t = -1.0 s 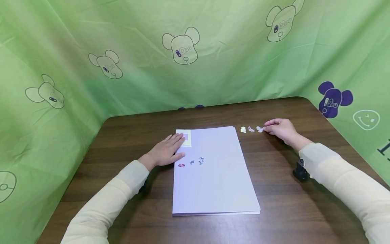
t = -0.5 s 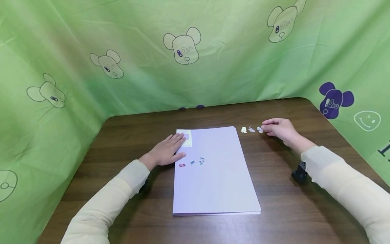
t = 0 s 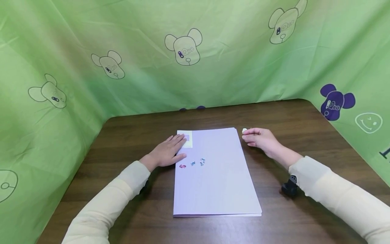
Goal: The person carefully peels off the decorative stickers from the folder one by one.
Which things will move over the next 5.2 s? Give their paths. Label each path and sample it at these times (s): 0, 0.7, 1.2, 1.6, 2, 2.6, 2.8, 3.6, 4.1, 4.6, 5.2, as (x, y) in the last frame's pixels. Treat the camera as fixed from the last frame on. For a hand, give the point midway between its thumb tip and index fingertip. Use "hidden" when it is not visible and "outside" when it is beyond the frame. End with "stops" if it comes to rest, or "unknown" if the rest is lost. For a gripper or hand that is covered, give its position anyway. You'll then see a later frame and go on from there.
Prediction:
larger blue and white sticker: (202, 162) (202, 162) (202, 162) (202, 162) (202, 162) (203, 163) (202, 163) (202, 163) (203, 161) (206, 159) (211, 155)
right hand: (252, 136) (227, 150) (215, 158) (215, 161) (214, 162) (213, 163) (213, 163) (213, 163) (214, 161) (216, 160) (222, 154)

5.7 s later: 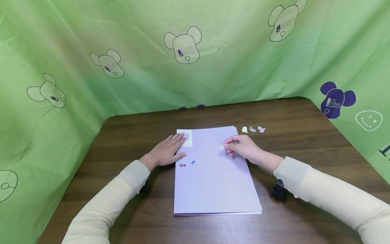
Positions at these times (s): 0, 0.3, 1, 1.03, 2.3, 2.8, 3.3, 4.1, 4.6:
larger blue and white sticker: (222, 148) (232, 143) (255, 131) (256, 129) (271, 128) stops
right hand: (234, 147) (243, 141) (267, 130) (268, 129) (281, 128) (280, 129) (281, 129) (280, 127) (268, 126)

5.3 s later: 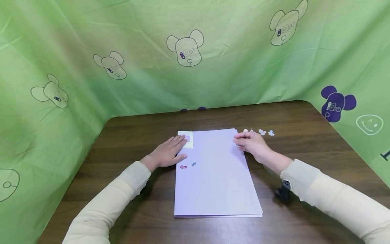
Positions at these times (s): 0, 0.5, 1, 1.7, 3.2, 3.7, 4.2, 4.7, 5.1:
right hand: (244, 139) (225, 149) (208, 159) (205, 165) (205, 165) (205, 166) (205, 166) (205, 164) (207, 163)

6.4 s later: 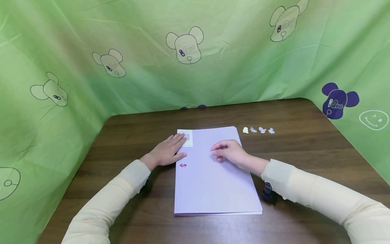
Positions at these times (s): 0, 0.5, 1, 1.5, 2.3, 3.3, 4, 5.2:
small teal sticker: (211, 152) (223, 149) (236, 142) (250, 135) (278, 126) (282, 129) (282, 129) hidden
right hand: (222, 152) (232, 149) (248, 141) (262, 135) (290, 125) (292, 128) (292, 129) (266, 128)

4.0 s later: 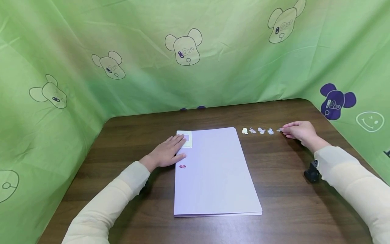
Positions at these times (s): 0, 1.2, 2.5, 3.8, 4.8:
right hand: (290, 129) (265, 128) (199, 162) (193, 168) (193, 169)

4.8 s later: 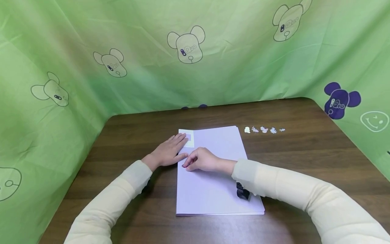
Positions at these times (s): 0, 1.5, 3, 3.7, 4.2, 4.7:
red sticker: (184, 165) (187, 162) (208, 155) (227, 147) (241, 141) (255, 135)
right hand: (195, 168) (196, 165) (219, 156) (238, 148) (252, 142) (266, 134)

